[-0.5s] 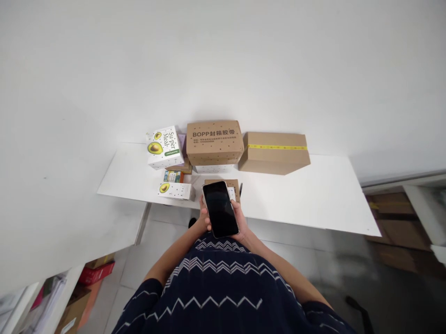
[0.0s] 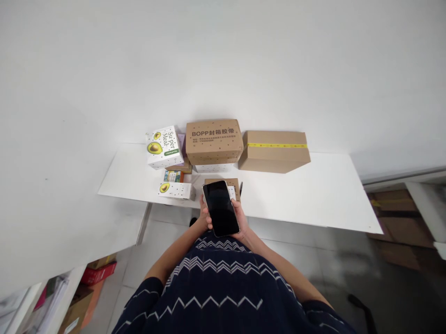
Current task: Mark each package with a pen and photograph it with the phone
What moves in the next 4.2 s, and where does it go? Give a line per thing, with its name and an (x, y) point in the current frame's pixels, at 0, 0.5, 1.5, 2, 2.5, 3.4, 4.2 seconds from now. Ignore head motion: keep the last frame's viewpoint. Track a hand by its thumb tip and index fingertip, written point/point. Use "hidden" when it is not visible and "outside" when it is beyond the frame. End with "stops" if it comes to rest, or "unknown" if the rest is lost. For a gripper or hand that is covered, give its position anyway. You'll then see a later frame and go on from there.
small speckled cardboard box with shipping label: (226, 189) (226, 189) (222, 194) (217, 187) (213, 177) stops
long cardboard box with yellow tape: (275, 151) (275, 151) (275, 151) (275, 151) (275, 151) (273, 153) (270, 163)
smartphone with patterned case: (226, 204) (231, 201) (269, 202) (272, 205) stops

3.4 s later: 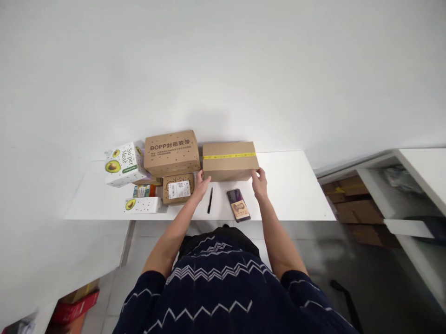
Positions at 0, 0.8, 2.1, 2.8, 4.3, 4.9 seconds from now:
long cardboard box with yellow tape: (230, 161) (228, 170) (229, 174) (233, 189) (233, 191) (230, 194)
black pen: (210, 200) (210, 200) (268, 191) (279, 200) (275, 199) (272, 194)
left hand: (209, 177)/(205, 170) (201, 185)/(197, 181) (206, 189)/(201, 180) (203, 203)/(203, 205) (198, 202)/(203, 204) (205, 202)/(202, 200)
right hand: (253, 170)/(253, 169) (235, 195)/(233, 191) (264, 185)/(259, 182) (267, 191)/(262, 200) (263, 191)/(260, 197) (262, 184)/(256, 187)

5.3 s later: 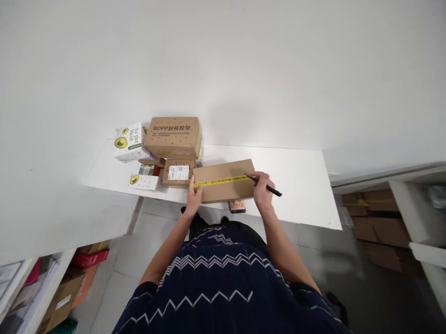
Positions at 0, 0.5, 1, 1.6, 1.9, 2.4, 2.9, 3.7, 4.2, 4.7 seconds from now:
long cardboard box with yellow tape: (224, 182) (225, 182) (225, 182) (225, 182) (225, 182) (224, 177) (224, 175) (227, 176) stops
black pen: (265, 186) (243, 177) (238, 178) (243, 175) (298, 172) (260, 187) (259, 193) stops
smartphone with patterned case: (237, 205) (237, 205) (237, 205) (237, 205) (237, 205) (237, 205) (235, 201) (256, 218) (228, 198) (220, 208)
left hand: (202, 185)/(197, 177) (202, 186)/(202, 178) (200, 187)/(201, 177) (205, 189)/(200, 178) (208, 190)/(199, 177) (206, 185)/(198, 175) (206, 183)/(197, 174) (213, 183)/(203, 172) (212, 184)/(203, 173) (211, 187)/(203, 173)
right hand: (266, 172)/(250, 175) (231, 175)/(229, 177) (229, 176)/(227, 177) (232, 172)/(231, 175) (283, 166)/(278, 165) (257, 194)/(261, 196) (228, 204)/(240, 197) (270, 225)/(257, 216) (245, 189)/(221, 193) (229, 194)/(213, 200)

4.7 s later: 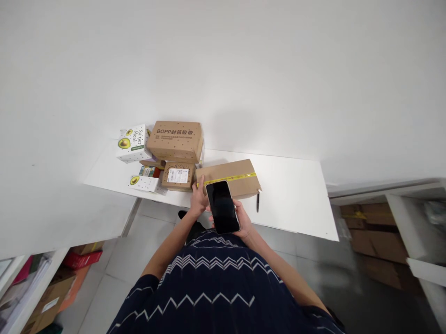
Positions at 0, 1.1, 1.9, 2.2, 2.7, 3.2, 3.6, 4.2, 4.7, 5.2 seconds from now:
small speckled cardboard box with shipping label: (178, 175) (178, 175) (178, 175) (178, 175) (181, 175) (203, 187) (207, 188) (207, 189) (211, 184) (210, 192)
long cardboard box with yellow tape: (228, 178) (228, 178) (237, 159) (237, 152) stops
smartphone with patterned case: (223, 207) (229, 202) (243, 208) (239, 205) (222, 201) (227, 202) (235, 201) stops
left hand: (211, 191)/(203, 176) (211, 187)/(201, 175) (218, 173)/(217, 158) (219, 164)/(217, 150) (183, 177)/(169, 169) (204, 195)/(195, 183) (201, 194)/(187, 181) (199, 193)/(192, 186) (197, 199)/(194, 186) (189, 199)/(192, 196)
right hand: (228, 198)/(212, 203) (236, 195)/(220, 195) (250, 205)/(235, 205) (247, 204)/(234, 203) (232, 201)/(221, 202) (242, 198)/(227, 199) (235, 202)/(239, 197) (234, 196)/(235, 193) (232, 186)/(225, 189) (233, 191)/(227, 195)

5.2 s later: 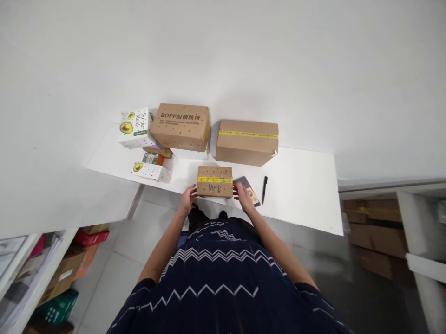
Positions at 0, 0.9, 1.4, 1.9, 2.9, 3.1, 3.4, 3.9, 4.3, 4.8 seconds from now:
black pen: (264, 189) (264, 189) (264, 189) (264, 189) (264, 185) (276, 176) (250, 179) (235, 179) (232, 180) (232, 180)
left hand: (193, 188)/(196, 185) (194, 187)/(196, 192) (197, 190)/(197, 183) (196, 186)/(196, 189) (207, 194)/(202, 184) (219, 197)/(218, 187) (232, 202)/(228, 186) stops

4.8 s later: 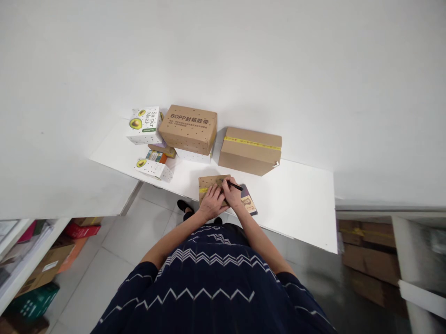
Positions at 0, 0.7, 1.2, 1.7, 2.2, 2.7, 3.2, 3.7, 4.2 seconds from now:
small speckled cardboard box with shipping label: (216, 189) (213, 183) (212, 178) stops
black pen: (233, 185) (267, 195) (263, 196) stops
smartphone with patterned case: (247, 201) (247, 201) (243, 197) (243, 194) (245, 197) (217, 204) (208, 211) (211, 209) (217, 208)
left hand: (229, 206)/(225, 192) (224, 198)/(221, 186) (224, 197)/(221, 187) (220, 192)/(218, 180) (214, 193)/(211, 182) (210, 194)/(210, 183) stops
right hand: (225, 181)/(225, 182) (270, 202)/(269, 202) (247, 196)/(255, 195) (240, 204)/(248, 193) (251, 194)/(238, 194) (225, 192)/(209, 195) (220, 193)/(205, 196) (221, 191)/(205, 193) (225, 191)/(209, 193)

